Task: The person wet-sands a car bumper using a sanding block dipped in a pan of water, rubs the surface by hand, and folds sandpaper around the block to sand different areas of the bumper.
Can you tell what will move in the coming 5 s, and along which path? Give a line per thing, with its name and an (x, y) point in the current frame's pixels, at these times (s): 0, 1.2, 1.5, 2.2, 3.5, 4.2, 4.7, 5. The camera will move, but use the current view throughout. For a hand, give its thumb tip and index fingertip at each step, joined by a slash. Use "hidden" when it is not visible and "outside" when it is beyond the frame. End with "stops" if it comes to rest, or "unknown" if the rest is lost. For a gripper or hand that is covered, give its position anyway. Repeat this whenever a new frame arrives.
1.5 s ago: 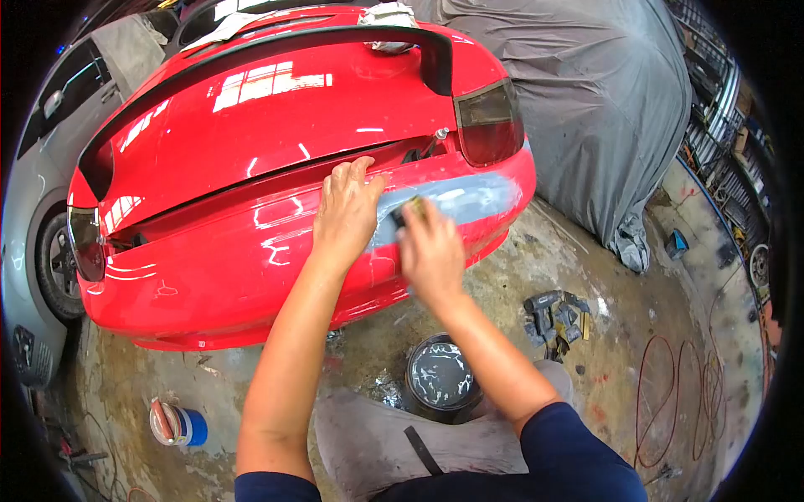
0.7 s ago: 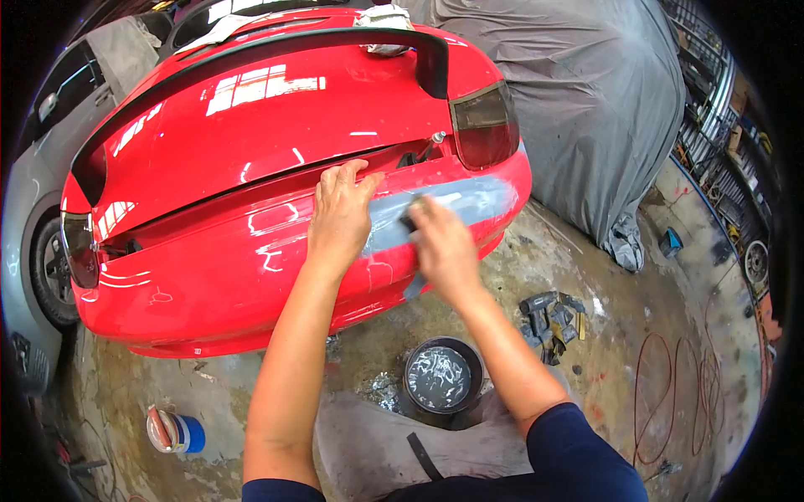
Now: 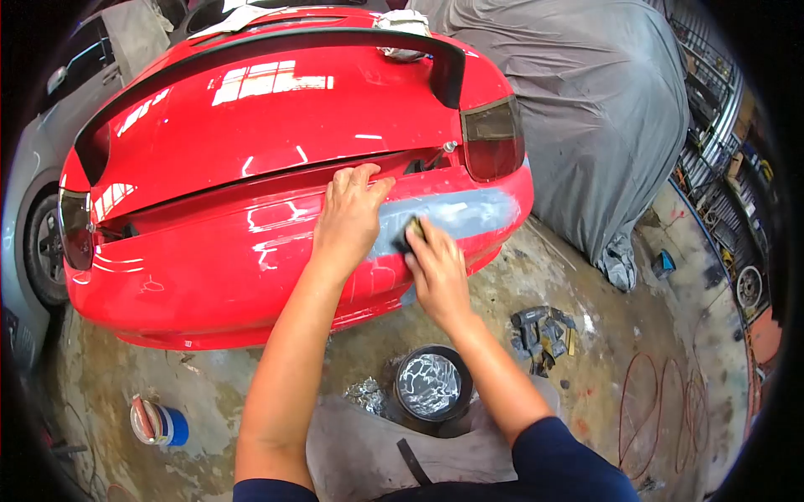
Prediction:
black and yellow sanding block: (411, 233) (406, 225) (405, 215) (429, 206) (445, 223) (452, 210) (484, 300) (495, 340)
left hand: (376, 202)/(386, 181) (377, 205)/(389, 184) (367, 203)/(387, 179) (369, 201)/(384, 182) (369, 204)/(387, 183) (389, 209)/(394, 191) (471, 240)/(456, 190) (510, 281)/(511, 264)
right hand: (410, 260)/(411, 231) (399, 245)/(409, 220) (405, 230)/(417, 206) (423, 217)/(432, 194) (443, 236)/(450, 215) (448, 221)/(459, 201) (489, 307)/(484, 293) (500, 342)/(498, 339)

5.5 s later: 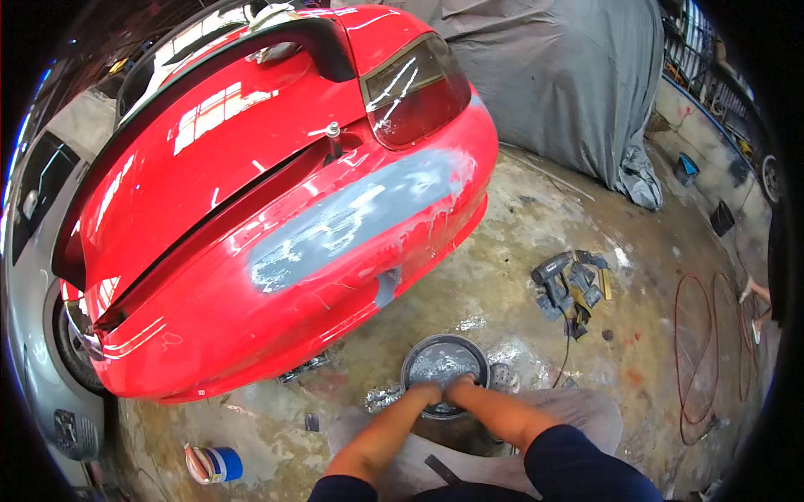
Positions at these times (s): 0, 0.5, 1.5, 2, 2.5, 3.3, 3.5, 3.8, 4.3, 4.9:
black and yellow sanding block: (467, 312) (441, 288) (404, 167) (400, 157) (337, 213) (398, 169) (346, 207) (353, 189) (337, 212) (397, 168)
left hand: (437, 397)/(435, 395) (354, 238)/(370, 212) (323, 247)/(341, 199) (269, 297)/(290, 248) (273, 292)/(295, 243) unknown
right hand: (453, 402)/(455, 395) (451, 297)/(440, 283) (383, 179)/(408, 162) (384, 168)/(404, 152) (327, 232)/(344, 200) (379, 198)/(391, 168) (329, 228)/(346, 198) (334, 213)/(355, 185) (325, 233)/(340, 202) (382, 183)/(399, 159)

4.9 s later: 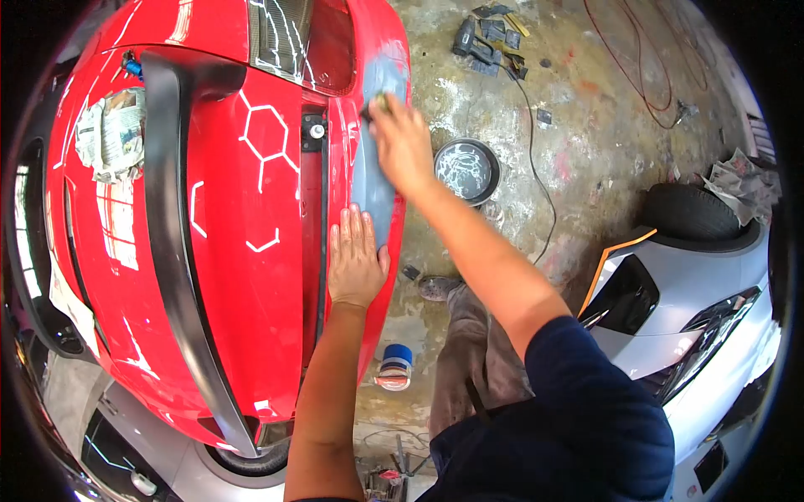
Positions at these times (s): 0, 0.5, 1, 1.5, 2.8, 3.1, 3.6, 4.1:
black and yellow sanding block: (374, 108) (367, 121) (374, 94) (375, 117) (387, 118) (387, 242) (395, 207) (400, 158)
right hand: (374, 126)/(370, 101) (370, 143)/(362, 119) (372, 115)/(375, 91) (372, 137)/(374, 112) (385, 133)/(394, 107) (378, 259)/(382, 231) (385, 226)/(394, 197) (394, 179)/(400, 152)

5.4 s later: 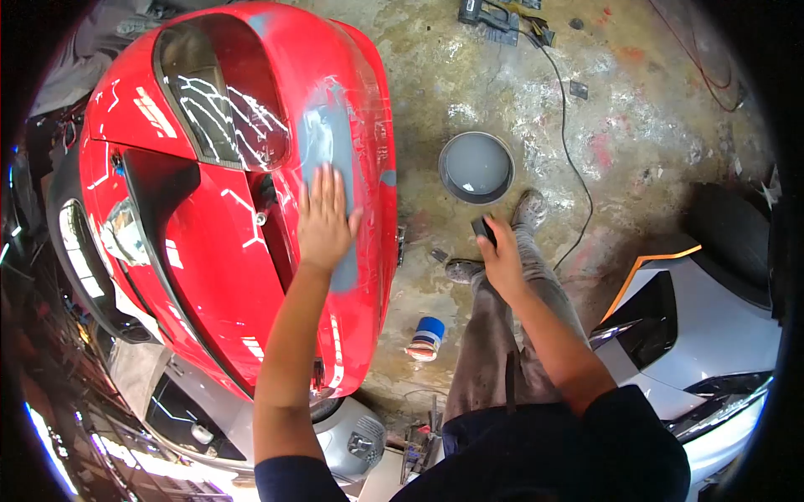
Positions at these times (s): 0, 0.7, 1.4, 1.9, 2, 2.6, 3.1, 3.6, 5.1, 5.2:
black and yellow sanding block: (484, 230) (542, 216) (506, 203) (486, 196) (474, 202) (464, 218) (450, 218) (321, 225) (313, 205) (328, 256)
left hand: (358, 208)/(335, 172) (411, 275)/(408, 242) (471, 174)/(463, 175) (415, 181)/(430, 182) (362, 203)/(364, 184) (348, 211)/(317, 181) (357, 289)/(339, 264) (356, 313)/(334, 295) stops
right hand: (479, 239)/(486, 218) (539, 216)/(542, 205) (470, 171)/(471, 173) (481, 177)/(478, 180) (469, 185)/(468, 188) (453, 196)/(455, 192) (439, 222)/(452, 197) (317, 239)/(316, 214) (323, 223)/(312, 202) (335, 269)/(321, 255)

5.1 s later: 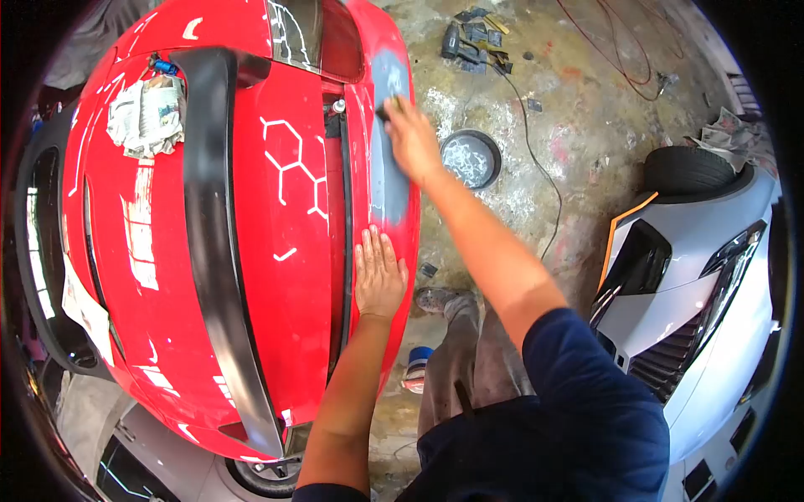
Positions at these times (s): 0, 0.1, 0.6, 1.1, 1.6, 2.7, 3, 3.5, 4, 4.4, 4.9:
black and yellow sanding block: (387, 110) (391, 167) (390, 146) (383, 109) (380, 87) (385, 101) (388, 100) (389, 111) (395, 110) (397, 105) (404, 110)
right hand: (391, 133)/(388, 107) (392, 188)/(387, 161) (393, 157)/(385, 133) (390, 124)/(379, 105) (384, 101)/(376, 82) (394, 119)/(380, 97) (393, 122)/(383, 98) (387, 137)/(390, 112) (394, 133)/(397, 111) (395, 119)/(399, 97) (402, 124)/(408, 100)

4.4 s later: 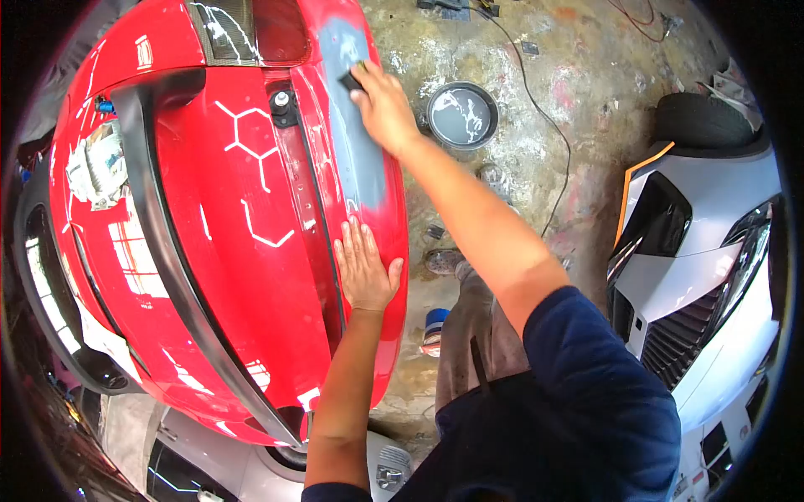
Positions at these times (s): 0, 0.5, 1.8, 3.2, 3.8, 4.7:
black and yellow sanding block: (353, 78) (363, 81) (387, 182) (378, 136) (379, 125) (374, 85)
left hand: (397, 255)/(359, 223) (394, 253)/(358, 223) (344, 141)/(332, 104) (343, 141)/(332, 105) stops
right hand: (354, 95)/(354, 68) (364, 97)/(366, 69) (390, 193)/(383, 166) (384, 160)/(376, 130) (384, 146)/(377, 118) (378, 101)/(369, 75)

